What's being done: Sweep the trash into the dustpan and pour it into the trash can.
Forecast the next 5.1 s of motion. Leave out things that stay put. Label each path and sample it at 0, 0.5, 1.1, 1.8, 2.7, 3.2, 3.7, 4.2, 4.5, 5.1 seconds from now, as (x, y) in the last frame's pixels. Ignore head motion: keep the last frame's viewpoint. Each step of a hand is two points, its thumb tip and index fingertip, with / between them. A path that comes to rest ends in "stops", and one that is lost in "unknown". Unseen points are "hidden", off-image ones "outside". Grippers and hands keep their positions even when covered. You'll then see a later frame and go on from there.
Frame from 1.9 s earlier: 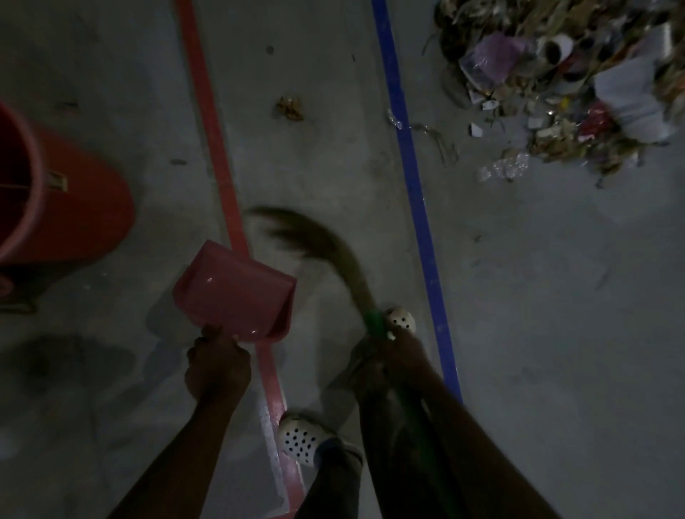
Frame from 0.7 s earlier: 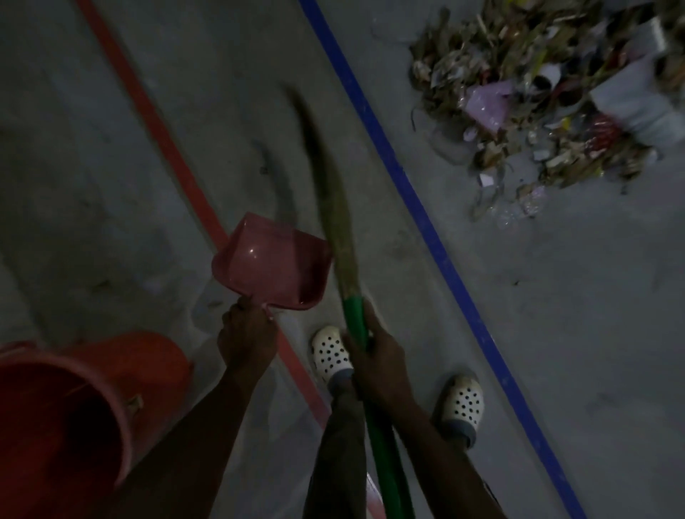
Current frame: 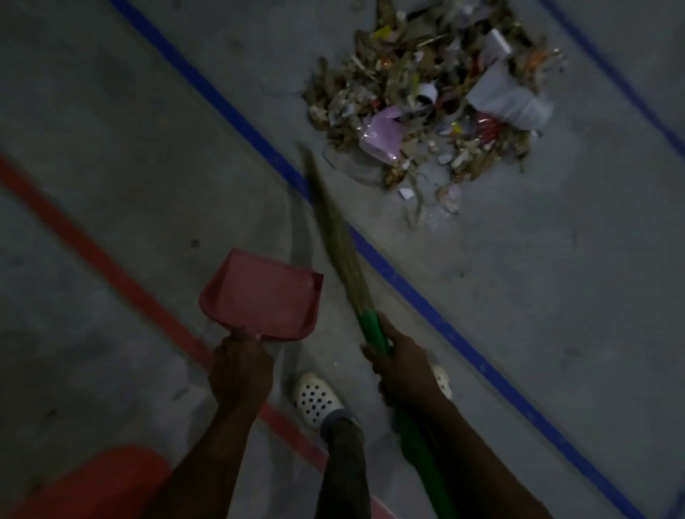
pink plastic dustpan: (262, 296) (362, 233) (392, 170) (166, 73) (80, 56) (203, 62) (248, 5) (275, 42) (268, 68) (310, 104)
grass broom with green handle: (368, 318) (451, 284) (486, 254) (241, 116) (109, 24) (232, 100) (310, 75) (339, 152) (310, 196) (289, 172)
pile of paper and plastic scraps: (426, 96) (490, 68) (532, 23) (435, 102) (435, 102) (413, 68) (412, 72) (412, 72) (392, 94) (396, 93)
left hand: (259, 345)/(245, 340) (343, 272)/(332, 263) (355, 200)/(350, 195) (143, 109)/(126, 103) (70, 99)/(56, 93) (177, 97)/(171, 93) (204, 32)/(194, 25) (219, 43)/(219, 36) (213, 61)/(221, 46) (277, 63)/(288, 57)
right hand: (370, 344)/(383, 308) (442, 313)/(459, 283) (469, 272)/(495, 259) (231, 122)/(252, 117) (91, 42)/(105, 20) (211, 114)/(249, 106) (283, 75)/(326, 86) (315, 148)/(345, 165) (290, 193)/(316, 206) (271, 177)/(296, 178)

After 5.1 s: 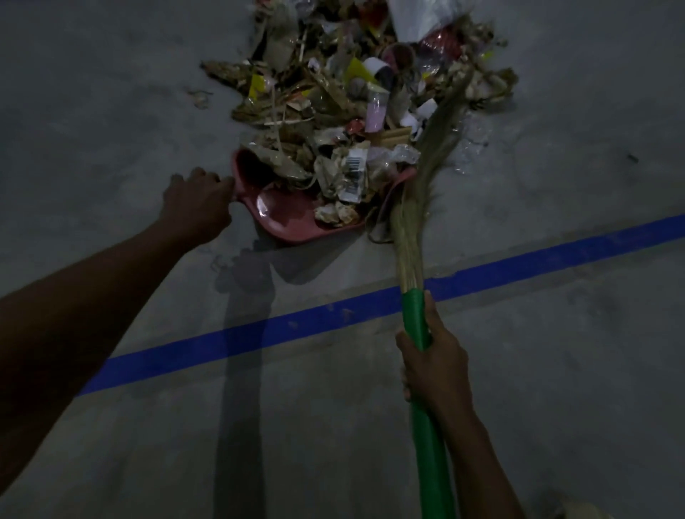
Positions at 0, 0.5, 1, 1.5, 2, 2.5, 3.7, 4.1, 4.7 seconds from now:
pink plastic dustpan: (305, 205) (328, 214) (339, 212) (356, 217) (370, 217) (360, 220) (423, 171) (511, 51) hidden
grass broom with green handle: (413, 294) (384, 294) (416, 319) (406, 323) (475, 311) (431, 323) (460, 293) (682, 133) hidden
pile of paper and plastic scraps: (359, 96) (360, 104) (358, 98) (364, 90) (358, 89) (359, 90) (358, 72) stops
left hand: (216, 212)/(220, 190) (251, 205)/(258, 176) (270, 215)/(271, 197) (317, 216)/(313, 203) (310, 214)/(307, 213) (301, 222)/(301, 213) (352, 177)/(350, 161) (423, 76)/(412, 65) unknown
right hand: (403, 333)/(435, 287) (371, 333)/(400, 283) (398, 368)/(448, 304) (390, 374)/(430, 307) (452, 361)/(506, 302) (415, 373)/(464, 308) (435, 345)/(493, 281) (670, 236)/outside unknown

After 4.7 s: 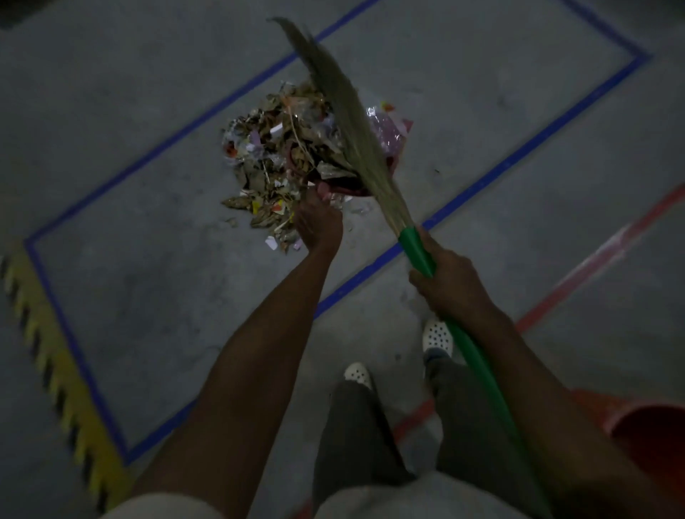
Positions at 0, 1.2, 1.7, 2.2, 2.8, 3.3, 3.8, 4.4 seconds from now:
pink plastic dustpan: (351, 166) outside outside outside outside outside outside outside
grass broom with green handle: (410, 235) outside outside outside outside (640, 475) (647, 476) (678, 493)
left hand: (324, 205)/(317, 198) outside outside outside outside (678, 423)/(684, 428) outside outside
right hand: (415, 275)/(424, 225) outside outside outside (643, 447)/outside (605, 450)/(649, 491) (628, 457)/(643, 486) (657, 466)/(673, 506)

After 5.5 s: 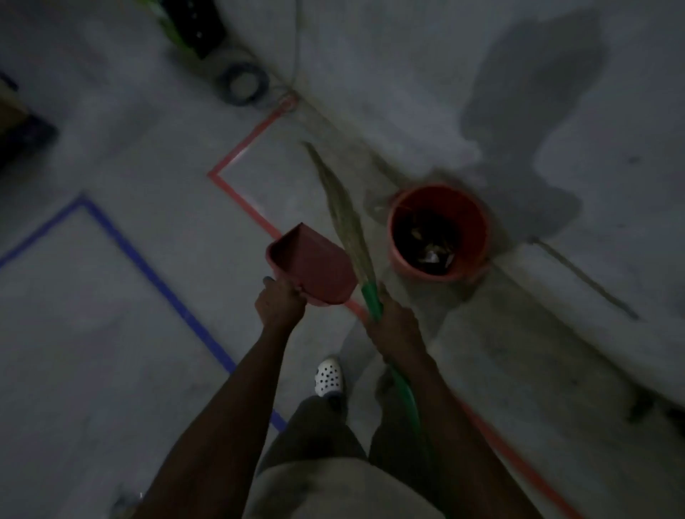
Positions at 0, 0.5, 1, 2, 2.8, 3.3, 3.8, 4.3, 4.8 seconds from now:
pink plastic dustpan: (311, 265) (201, 395) outside outside outside outside stops
grass broom with green handle: (369, 289) (265, 350) outside outside (236, 470) (214, 490) (212, 497) (234, 484) (217, 482)
left hand: (298, 298)/(286, 289) (239, 435)/(218, 441) outside outside outside outside outside stops
right hand: (367, 319)/(382, 279) (300, 370)/(262, 336) outside outside (243, 448)/(227, 474) (224, 471)/(208, 495) (221, 476)/(203, 499) (240, 463)/(226, 487) (223, 463)/(208, 486)

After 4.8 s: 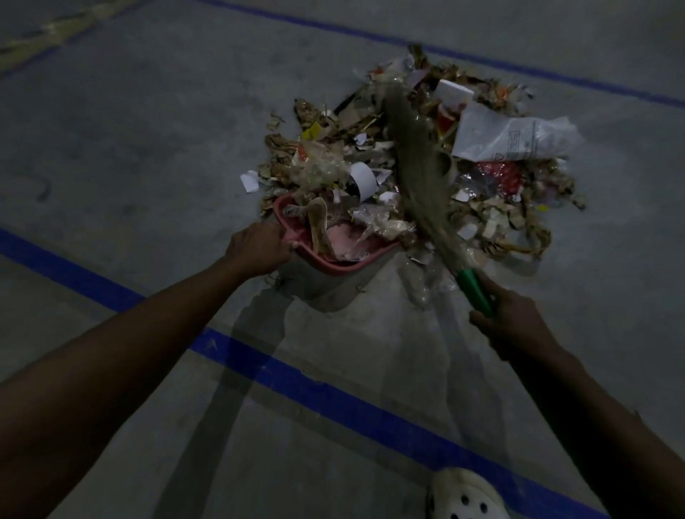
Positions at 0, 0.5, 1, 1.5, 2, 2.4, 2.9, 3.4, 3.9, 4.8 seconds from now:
pink plastic dustpan: (334, 235) (331, 237) (326, 237) (305, 230) (294, 235) (297, 237) (288, 245) (288, 245) (285, 221) hidden
grass broom with green handle: (466, 277) (452, 287) (429, 279) (464, 347) (384, 280) (429, 307) (381, 313) (384, 308) (395, 318) hidden
left hand: (296, 240)/(280, 248) (290, 247)/(278, 248) (284, 239)/(271, 239) (267, 242)/(256, 254) (257, 248)/(248, 259) (254, 250)/(246, 256) (250, 255)/(243, 266) (251, 256)/(245, 262) (243, 232)/(239, 234) unknown
right hand: (476, 314)/(480, 263) (466, 331)/(472, 274) (441, 317)/(442, 266) (479, 402)/(482, 326) (402, 318)/(388, 264) (447, 372)/(443, 296) (407, 360)/(400, 293) (404, 350)/(391, 292) (417, 362)/(411, 294) unknown

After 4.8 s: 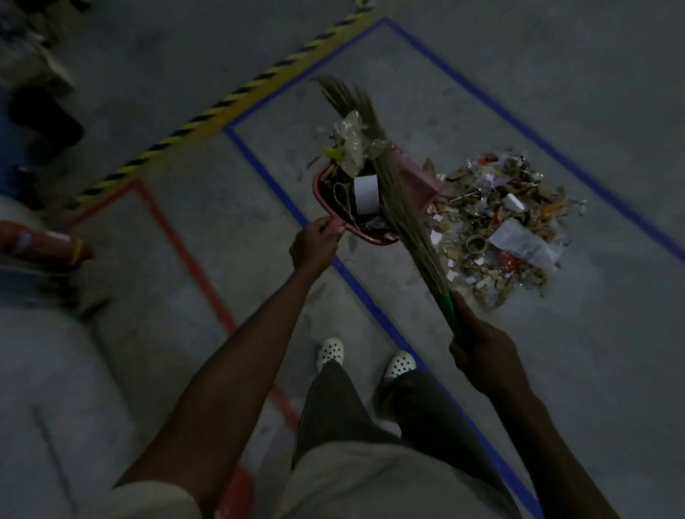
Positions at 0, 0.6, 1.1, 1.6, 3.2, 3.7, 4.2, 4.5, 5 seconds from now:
pink plastic dustpan: (372, 195) (200, 342) outside outside hidden hidden outside (145, 441) (313, 280)
grass broom with green handle: (444, 300) (341, 393) (265, 511) (250, 517) outside (207, 504) (197, 477) (219, 400) (409, 304)
left hand: (343, 226)/(334, 219) (202, 401)/(196, 392) outside outside unknown
right hand: (455, 344)/(461, 288) (387, 426)/(343, 382) outside/(258, 498) (296, 496)/(230, 510) outside/(206, 513) unknown

